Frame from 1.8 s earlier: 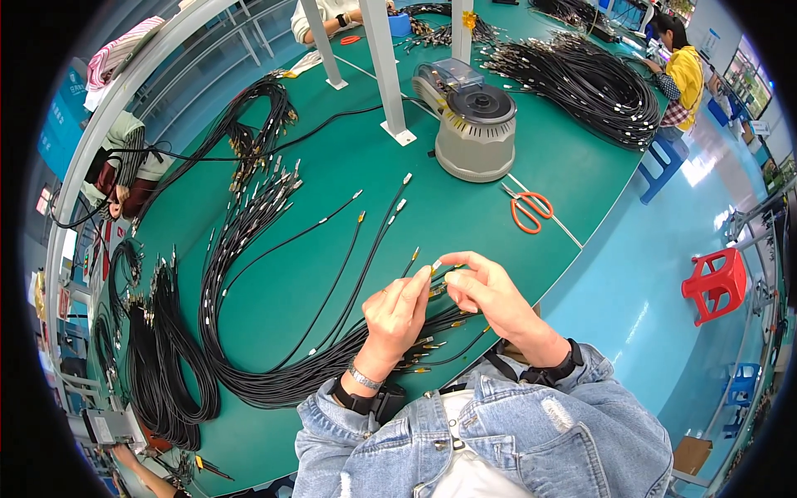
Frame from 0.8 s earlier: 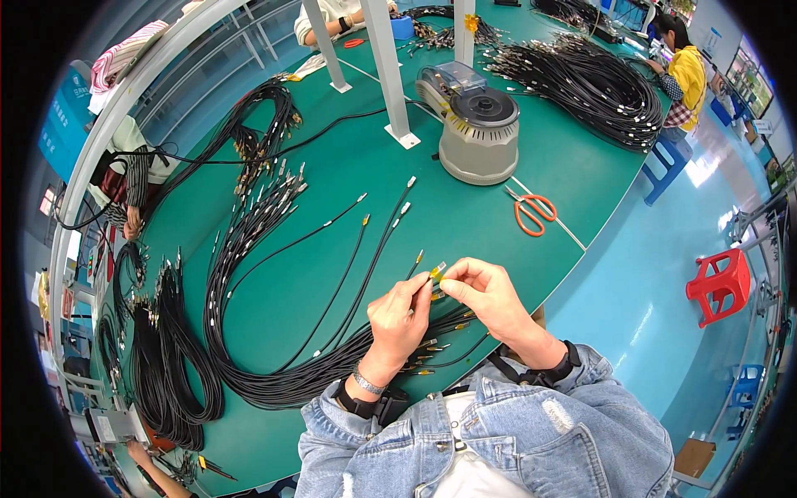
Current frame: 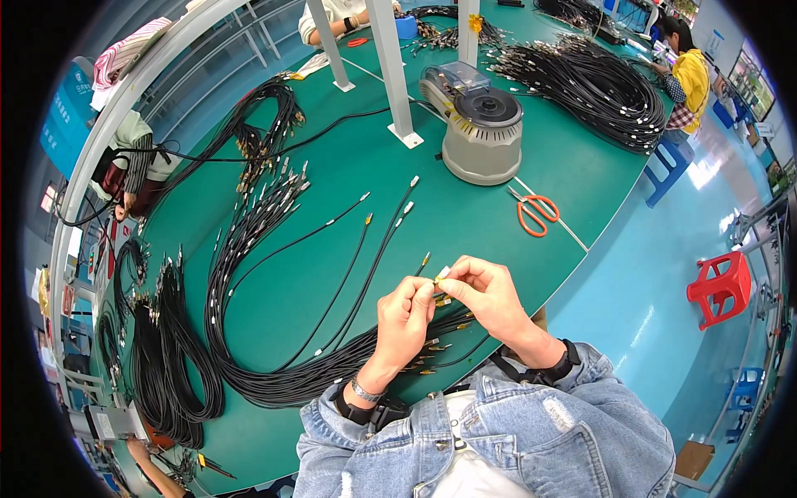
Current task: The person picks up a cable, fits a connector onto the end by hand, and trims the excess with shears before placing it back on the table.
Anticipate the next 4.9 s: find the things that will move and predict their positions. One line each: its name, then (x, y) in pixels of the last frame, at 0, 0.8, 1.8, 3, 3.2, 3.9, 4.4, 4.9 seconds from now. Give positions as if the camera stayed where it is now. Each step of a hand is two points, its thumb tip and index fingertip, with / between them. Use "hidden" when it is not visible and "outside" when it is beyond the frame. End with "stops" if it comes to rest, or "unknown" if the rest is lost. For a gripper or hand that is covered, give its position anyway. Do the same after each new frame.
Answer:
black cable with metal connector: (435, 283) (435, 287) (434, 258) (443, 265) stops
black cable with metal connector: (382, 247) (382, 247) (382, 247) (393, 240) (405, 240) (444, 270) (450, 281) (451, 280)
piece of yellow tape: (438, 279) (440, 281) (440, 254) (452, 261) stops
piece of yellow tape: hidden hidden hidden (462, 204) (483, 228) (459, 281) stops
left hand: (428, 285)/(432, 291) (433, 283)/(441, 295) (432, 268)/(434, 266) (394, 239)/(388, 235) (408, 246)/(401, 244) (440, 276)/(440, 269) unknown
right hand: (445, 284)/(444, 284) (444, 282)/(442, 284) (469, 207)/(459, 209) (467, 209)/(463, 215) (487, 233)/(484, 235) (462, 288)/(462, 289) stops

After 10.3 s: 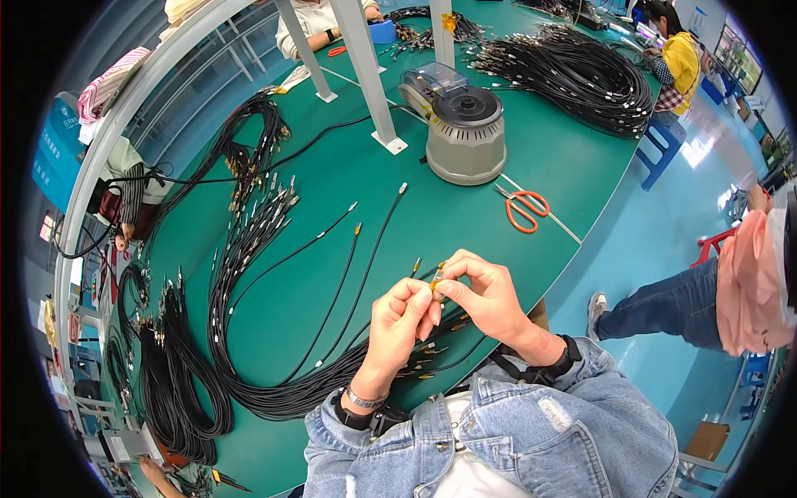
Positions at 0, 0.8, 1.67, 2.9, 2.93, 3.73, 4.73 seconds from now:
black cable with metal connector: (433, 291) (415, 294) (415, 277) (447, 281) (447, 281) (447, 281) hidden
black cable with metal connector: (379, 239) (379, 239) (379, 239) (386, 239) (385, 239) (381, 227) (421, 273)
piece of yellow tape: (437, 289) (418, 289) (419, 274) (462, 273) (462, 273) (462, 273) hidden
piece of yellow tape: hidden hidden hidden hidden hidden (431, 126) (515, 171)
left hand: (427, 289)/(435, 298) (418, 293)/(430, 311) (427, 285)/(437, 285) (368, 271)/(362, 266) (369, 269)/(364, 264) (373, 252)/(364, 240) (421, 278)/(418, 275)
right hand: (441, 288)/(440, 287) (429, 290)/(430, 294) (451, 254)/(438, 264) (463, 150)/(455, 150) (461, 147)/(454, 147) (440, 133)/(439, 135) (513, 196)/(514, 183)

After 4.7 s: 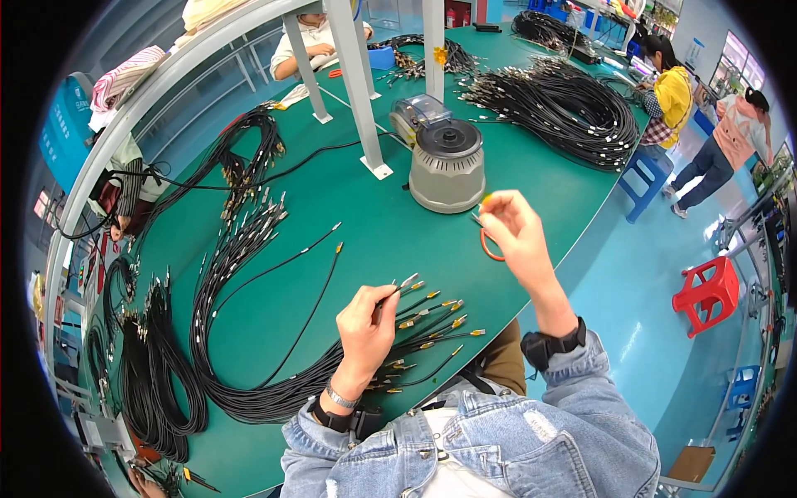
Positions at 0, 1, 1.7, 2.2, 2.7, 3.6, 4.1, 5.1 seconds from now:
black cable with metal connector: (394, 291) (367, 302) (383, 310) (389, 313) (392, 315) (398, 316) (393, 316) (379, 314)
piece of yellow tape: (487, 200) (430, 285) (403, 320) (404, 323) (405, 322) (408, 319) (402, 319) (385, 310)
left hand: (394, 296)/(391, 293) (370, 304)/(364, 305) (382, 313)/(378, 311) (385, 318)/(381, 315) unknown
right hand: (484, 224)/(486, 212) (429, 286)/(423, 284) (401, 318)/(404, 322) (403, 318)/(409, 324) (405, 317)/(412, 324) (406, 314)/(408, 321) (404, 318)/(401, 317) (392, 315)/(390, 319)

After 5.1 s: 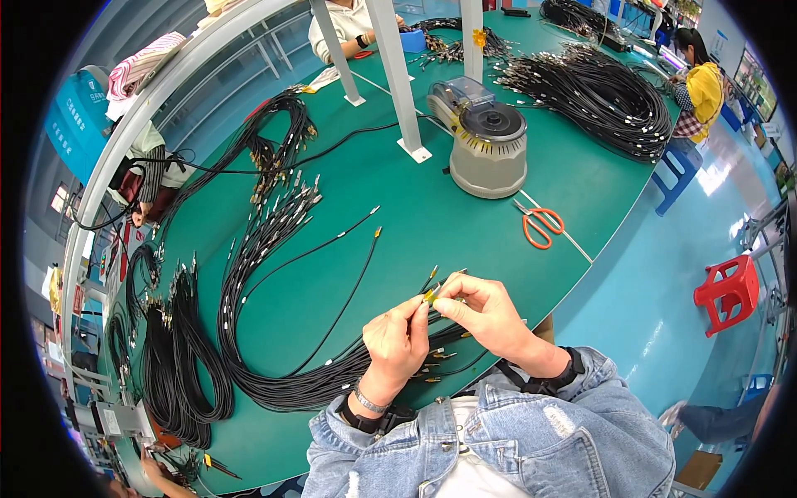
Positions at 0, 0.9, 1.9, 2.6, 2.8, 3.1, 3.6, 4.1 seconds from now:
black cable with metal connector: (425, 303) (432, 307) (431, 306) (463, 308) (478, 282) (495, 284) (491, 285) (484, 289)
black cable with yellow-taped tip: (354, 289) (354, 289) (354, 289) (354, 289) (354, 289) (354, 291) (388, 314) (388, 313)
piece of yellow tape: (430, 298) (437, 302) (437, 302) (466, 304) (486, 292) (514, 275) hidden hidden
left hand: (421, 303)/(418, 299) (426, 305)/(434, 316) (420, 299)/(434, 326) (453, 308)/(466, 324) (426, 300)/(435, 295) (350, 328)/(336, 311) (354, 354)/(340, 341) (366, 404)/(350, 350)
right hand: (440, 304)/(437, 308) (442, 307)/(445, 306) (442, 301)/(436, 301) (461, 305)/(456, 306) (486, 263)/(478, 259) (520, 242)/(515, 231) (515, 276)/(511, 269) (508, 286)/(502, 281)

